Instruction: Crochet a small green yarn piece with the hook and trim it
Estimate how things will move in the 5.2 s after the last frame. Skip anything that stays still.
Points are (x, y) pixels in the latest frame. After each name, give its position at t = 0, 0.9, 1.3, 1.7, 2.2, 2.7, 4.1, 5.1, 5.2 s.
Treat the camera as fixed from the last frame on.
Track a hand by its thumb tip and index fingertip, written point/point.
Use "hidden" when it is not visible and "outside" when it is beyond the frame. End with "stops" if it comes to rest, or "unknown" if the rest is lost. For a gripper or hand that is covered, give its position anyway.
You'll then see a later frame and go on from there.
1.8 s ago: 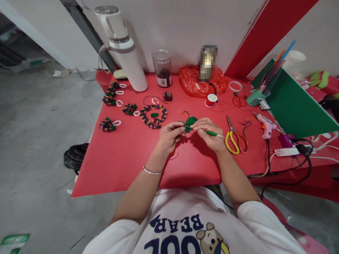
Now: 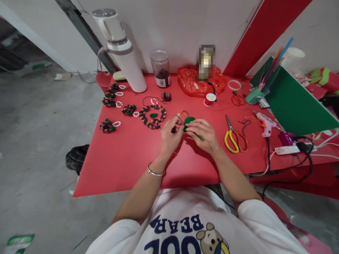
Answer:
green-handled crochet hook: (200, 138) (217, 127) (206, 128) (197, 123) (201, 115) (199, 113) (207, 111) (206, 117) (210, 117)
small green crocheted piece: (184, 129) (190, 91) (184, 93) (183, 87) (178, 92) (180, 89) (183, 92) (179, 99) (180, 99)
left hand: (183, 125)/(181, 115) (192, 82)/(183, 60) (185, 86)/(179, 70) (181, 81)/(171, 63) (175, 90)/(177, 78) (180, 84)/(174, 69) (184, 90)/(177, 71) (181, 95)/(181, 77) (180, 95)/(181, 77)
right hand: (188, 133)/(184, 132) (194, 106)/(188, 103) (188, 108)/(179, 100) (183, 106)/(178, 95) (182, 107)/(177, 103) (185, 103)/(179, 96) (192, 100)/(184, 96) (188, 111)/(181, 107) (189, 110)/(183, 107)

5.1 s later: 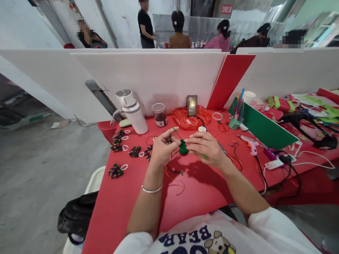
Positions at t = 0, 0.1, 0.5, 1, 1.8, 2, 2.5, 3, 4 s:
green-handled crochet hook: (203, 155) (206, 155) (211, 147) (206, 150) (206, 149) (210, 148) (212, 147) (212, 143) (212, 144)
small green crocheted piece: (182, 144) (182, 144) (183, 145) (186, 145) (188, 141) (186, 142) (185, 148) (187, 149) (188, 151)
left hand: (183, 141)/(180, 128) (182, 142)/(180, 128) (184, 142)/(183, 128) (187, 143)/(184, 128) (186, 138)/(178, 123) (187, 139)/(180, 123) (188, 146)/(186, 128) (188, 148)/(188, 129) (191, 152)/(191, 132)
right hand: (189, 152)/(185, 150) (190, 152)/(186, 150) (197, 146)/(192, 148) (193, 147)/(188, 146) (194, 143)/(190, 141) (197, 143)/(193, 141) (199, 150)/(195, 145) (203, 146)/(198, 144) (203, 149)/(198, 147)

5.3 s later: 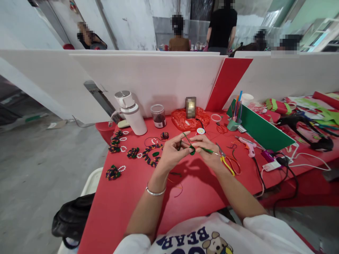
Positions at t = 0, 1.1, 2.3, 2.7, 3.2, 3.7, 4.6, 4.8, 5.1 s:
green-handled crochet hook: (207, 150) (212, 150) (212, 151) (206, 155) (203, 158) (205, 158) (213, 154) (214, 154) (215, 152)
small green crocheted piece: (192, 150) (192, 146) (187, 146) (187, 145) (188, 145) (186, 148) (186, 149) stops
left hand: (195, 150)/(191, 132) (192, 148)/(188, 130) (185, 145)/(185, 130) (184, 143)/(187, 130) (187, 144)/(182, 128) (188, 146)/(185, 129) (185, 149)/(186, 133) (186, 150)/(188, 134) (188, 149)/(189, 136)
right hand: (196, 148)/(192, 146) (199, 147)/(194, 144) (200, 148)/(195, 150) (194, 150)/(190, 151) (193, 154)/(188, 150) (191, 157)/(187, 151) (198, 156)/(193, 153) (199, 155)/(194, 154) (201, 155)/(196, 154)

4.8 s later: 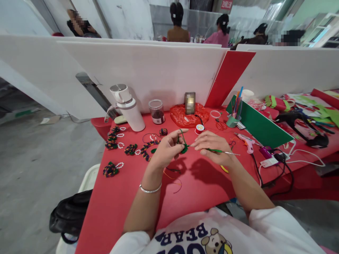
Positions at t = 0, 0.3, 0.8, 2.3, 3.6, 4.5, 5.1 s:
green-handled crochet hook: (215, 151) (217, 149) (218, 149) (212, 145) (202, 152) (196, 160) (195, 158)
small green crocheted piece: (185, 147) (185, 148) (184, 149) (188, 147) (183, 162) (168, 160) (150, 158)
scissors with yellow and red handles: (225, 167) (225, 167) (225, 167) (225, 167) (225, 167) (225, 167) (222, 156)
left hand: (186, 147)/(188, 130) (188, 146)/(189, 133) (188, 149)/(190, 135) (192, 148)/(187, 127) (188, 160)/(184, 153) (170, 155)/(167, 156) (151, 154)/(148, 153)
right hand: (200, 152)/(194, 151) (201, 152)/(196, 152) (203, 154)/(198, 154) (200, 141)/(195, 140) (192, 151)/(189, 149) (192, 154)/(192, 153) (226, 161)/(228, 154)

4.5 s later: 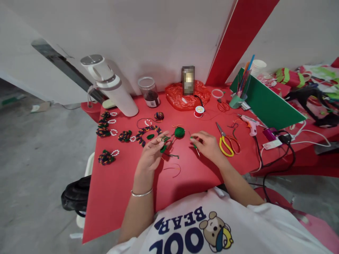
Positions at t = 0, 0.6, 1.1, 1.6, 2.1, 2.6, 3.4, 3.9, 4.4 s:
small green crocheted piece: (164, 147) (144, 146) (140, 150) (142, 155) (153, 153) (155, 152) (154, 156) (162, 154) (137, 148)
scissors with yellow and red handles: (226, 141) (224, 140) (199, 158) (174, 166) (177, 157) (180, 158) (178, 161) (183, 160) (219, 138)
left hand: (166, 142)/(163, 143) (144, 142)/(141, 140) (140, 143)/(137, 144) (143, 147)/(139, 149) (155, 148)/(152, 148) (155, 147)/(151, 148) (154, 150)/(153, 153) (162, 149)/(161, 151) (146, 143)/(143, 146)
right hand: (191, 139)/(191, 139) (227, 145)/(229, 137) (197, 155)/(187, 152) (171, 154)/(160, 164) (174, 147)/(161, 158) (177, 144)/(163, 160) (180, 144)/(164, 160) (186, 144)/(169, 161) (213, 136)/(220, 126)

